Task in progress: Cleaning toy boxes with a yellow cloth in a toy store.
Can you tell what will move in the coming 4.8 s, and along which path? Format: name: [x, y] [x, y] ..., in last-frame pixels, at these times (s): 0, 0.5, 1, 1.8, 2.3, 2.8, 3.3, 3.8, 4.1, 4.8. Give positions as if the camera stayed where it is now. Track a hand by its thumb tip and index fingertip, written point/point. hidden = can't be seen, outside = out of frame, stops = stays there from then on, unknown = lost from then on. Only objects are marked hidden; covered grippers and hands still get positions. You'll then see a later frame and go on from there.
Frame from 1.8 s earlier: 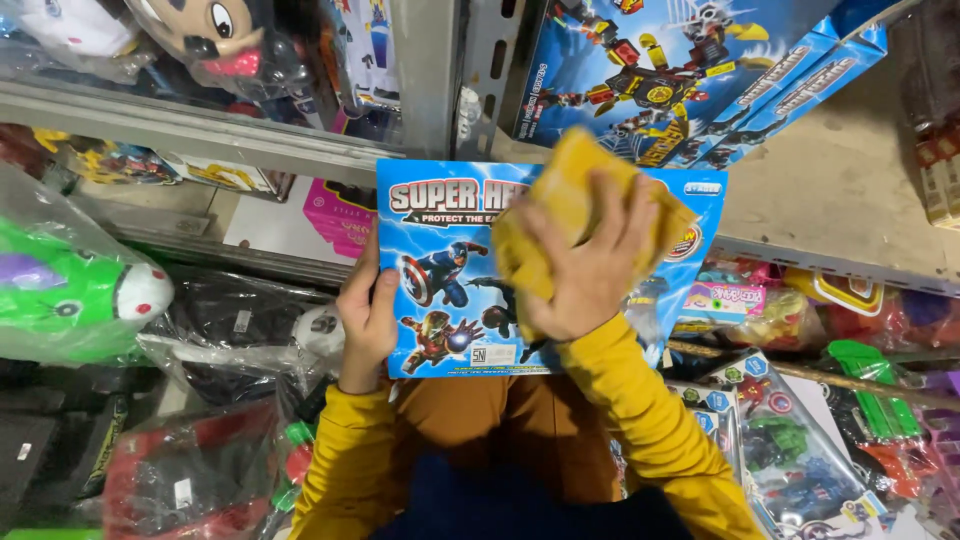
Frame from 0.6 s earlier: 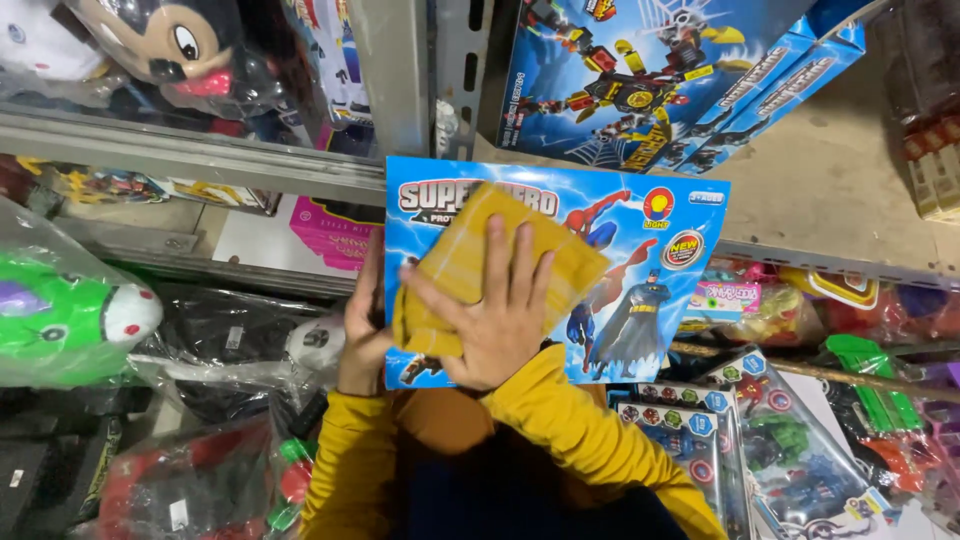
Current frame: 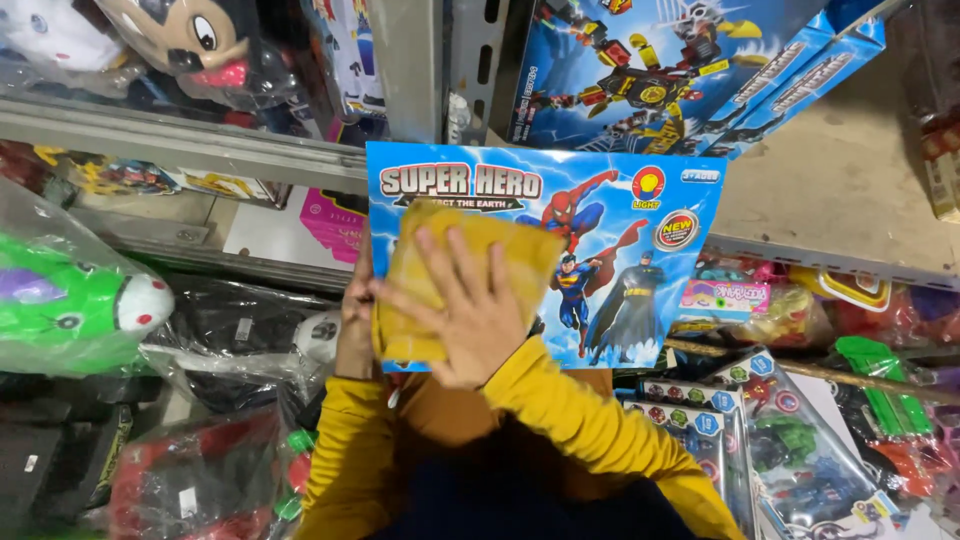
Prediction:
yellow cloth: [462, 280] [456, 328] [625, 313] [609, 275] [531, 230] [432, 274] [458, 341] [609, 332] [577, 326] [580, 215]
left hand: [364, 310]/[375, 230] [378, 308]/[383, 238] [388, 298]/[384, 242] [384, 298]/[379, 245] [385, 308]/[382, 246] [358, 291]/[371, 240] [383, 298]/[388, 231] [381, 303]/[385, 248] [385, 296]/[389, 246] [381, 311]/[377, 239]
right hand: [414, 343]/[379, 275] [421, 380]/[398, 314] [554, 320]/[582, 259] [534, 293]/[544, 228] [449, 310]/[417, 251] [403, 327]/[352, 265] [410, 393]/[387, 339] [543, 379]/[554, 312] [515, 365]/[508, 312] [491, 260]/[492, 184]

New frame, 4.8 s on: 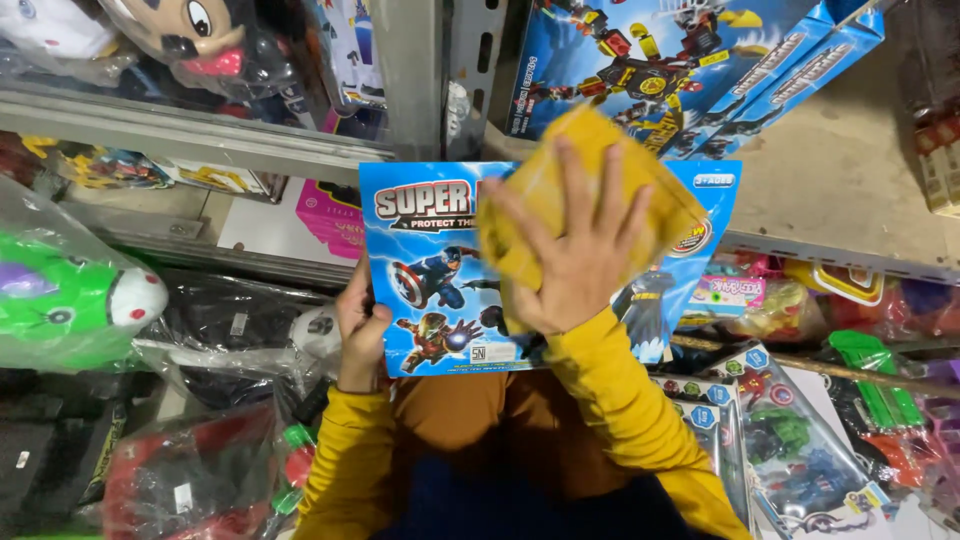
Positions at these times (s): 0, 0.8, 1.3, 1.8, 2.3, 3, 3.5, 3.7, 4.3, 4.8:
yellow cloth: [585, 207] [451, 351] [618, 340] [567, 280] [664, 203] [653, 343] [650, 344] [689, 302] [668, 309] [705, 289]
left hand: [382, 305]/[376, 233] [383, 286]/[384, 236] [389, 293]/[388, 236] [390, 298]/[385, 237] [379, 301]/[379, 242] [402, 291]/[386, 239] [399, 287]/[382, 238] [402, 286]/[388, 243] [402, 281]/[386, 236] [409, 283]/[396, 238]
right hand: [495, 253]/[495, 175] [427, 404]/[379, 358] [553, 356]/[576, 299] [496, 326]/[484, 271] [582, 229]/[596, 149] [642, 340]/[689, 286] [643, 329]/[715, 282] [664, 306]/[731, 240] [651, 305]/[731, 241] [673, 295]/[772, 227]

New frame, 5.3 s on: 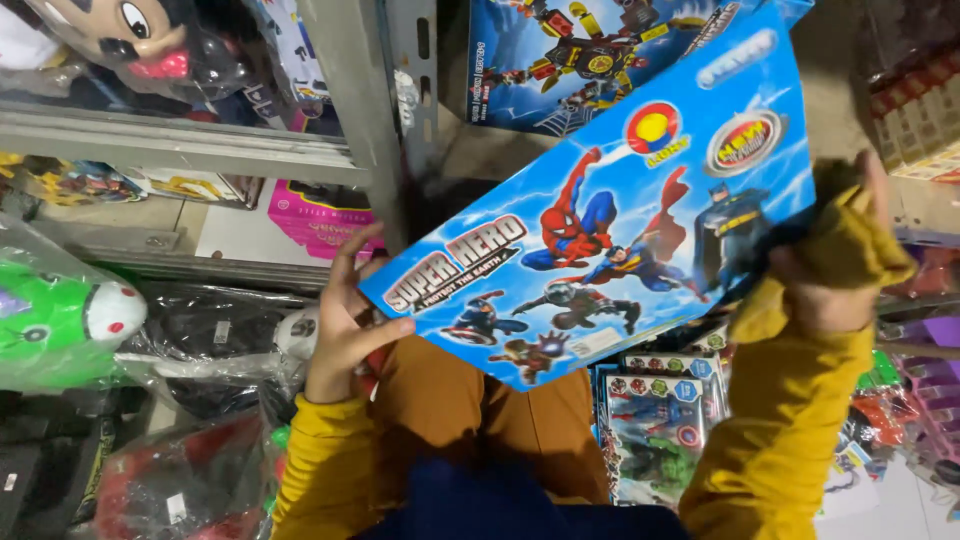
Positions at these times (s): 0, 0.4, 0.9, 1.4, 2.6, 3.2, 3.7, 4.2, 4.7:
blue Super Hero toy box: [607, 233] [587, 232] [560, 240] [546, 231] [488, 215] [495, 216] [482, 203] [606, 228] [676, 295]
yellow cloth: [828, 255] [818, 142] [751, 201] [681, 269] [622, 240] [583, 335] [589, 305] [674, 335] [645, 407]
left hand: [414, 323]/[377, 225] [478, 310]/[467, 258] [462, 333]/[456, 300] [462, 323]/[453, 293] [424, 315]/[411, 287] [424, 316]/[408, 285] [429, 311]/[416, 282] [477, 242]/[465, 173] [504, 239]/[498, 188]
right hand: [774, 259]/[865, 165] [746, 169]/[876, 65] [694, 223]/[811, 139] [642, 260]/[730, 197] [583, 249]/[666, 162] [565, 328]/[628, 270] [564, 303]/[627, 231] [646, 339]/[634, 321] [709, 320]/[684, 285]

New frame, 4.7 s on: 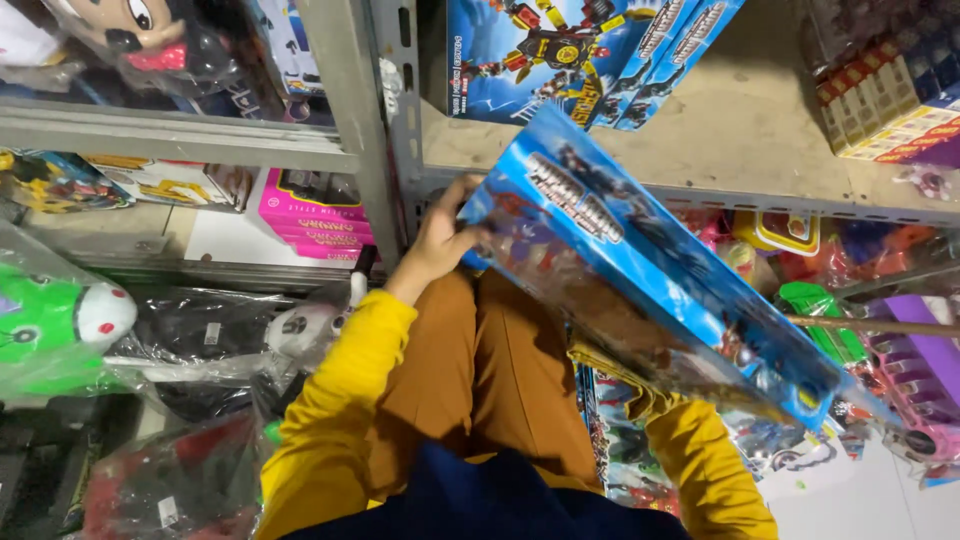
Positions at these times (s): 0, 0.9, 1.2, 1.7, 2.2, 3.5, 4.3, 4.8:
blue Super Hero toy box: [653, 278] [486, 239] [482, 239] [487, 246] [488, 242] [507, 250] stops
yellow cloth: [630, 387] [616, 269] [597, 293] [610, 287] [663, 275] [651, 192] [615, 192] [610, 210]
left hand: [490, 231]/[483, 184] [370, 298]/[348, 271] [369, 298]/[345, 269] [376, 300]/[352, 277] [380, 299]/[360, 279] [395, 301]/[371, 281] [387, 304]/[364, 280] [381, 304]/[359, 281]
right hand: [684, 300]/[660, 270] [604, 262]/[645, 208] [586, 284]/[624, 236] [602, 284]/[640, 237] [657, 266]/[690, 231] [660, 215]/[680, 157] [590, 220]/[605, 160] [592, 232]/[603, 187]

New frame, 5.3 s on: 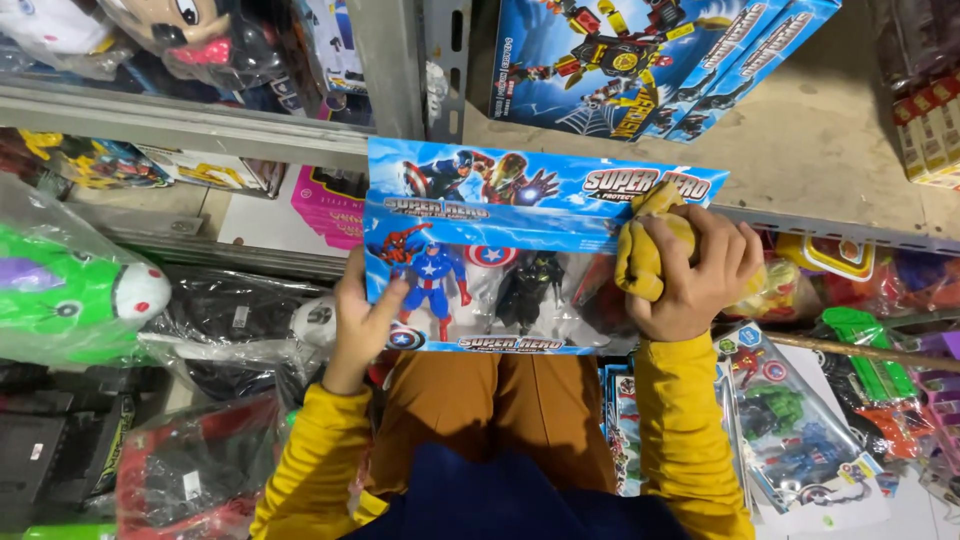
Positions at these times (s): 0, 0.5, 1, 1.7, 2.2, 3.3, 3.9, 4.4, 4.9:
blue Super Hero toy box: [540, 252] [534, 250] [545, 256] [548, 246] [543, 248] [543, 246] [527, 245] [526, 241] [521, 239]
yellow cloth: [663, 247] [563, 240] [468, 258] [398, 243] [441, 258] [510, 279] [600, 269] [554, 277] [635, 240]
left hand: [410, 289]/[389, 249] [386, 289]/[378, 251] [375, 297]/[383, 253] [378, 283]/[377, 246] [398, 288]/[389, 237] [381, 272]/[387, 239] [364, 270]/[372, 236] [365, 272]/[368, 234] [361, 264]/[370, 232]
right hand: [627, 269]/[650, 217] [526, 270]/[516, 200] [460, 286]/[443, 210] [374, 267]/[341, 214] [401, 294]/[358, 272] [474, 318]/[447, 282] [530, 304]/[541, 250] [513, 306]/[509, 265] [581, 281]/[600, 223]

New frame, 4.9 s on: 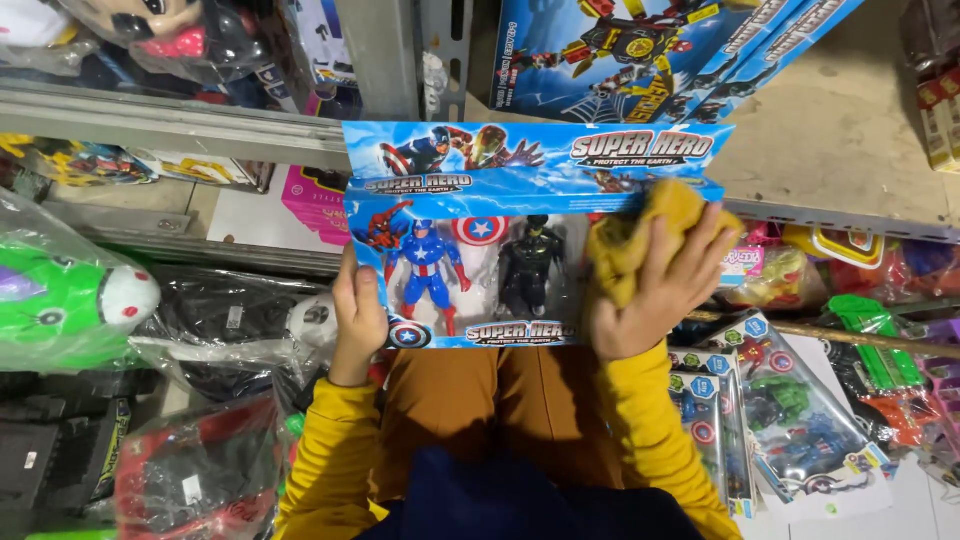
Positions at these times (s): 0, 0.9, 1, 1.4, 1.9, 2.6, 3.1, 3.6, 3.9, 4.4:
blue Super Hero toy box: [533, 240] [529, 240] [527, 238] [532, 237] [538, 238] [530, 237] [530, 234] [525, 236] [512, 240] [523, 248]
yellow cloth: [654, 243] [621, 285] [636, 260] [603, 237] [438, 217] [449, 325] [473, 329] [494, 299] [511, 323] [642, 280]
left hand: [365, 265]/[375, 230] [367, 253]/[382, 227] [367, 254]/[380, 227] [366, 254]/[380, 226] [319, 283]/[366, 231] [349, 267]/[362, 224] [363, 261]/[370, 228] [364, 268]/[368, 235] [370, 271]/[365, 238] [379, 273]/[377, 240]
right hand: [595, 284]/[618, 225] [570, 319]/[591, 264] [591, 299]/[614, 242] [561, 267]/[581, 205] [396, 302]/[362, 247] [435, 369]/[404, 312] [458, 385]/[415, 336] [458, 330]/[443, 281] [482, 347]/[482, 289] [571, 311]/[597, 253]

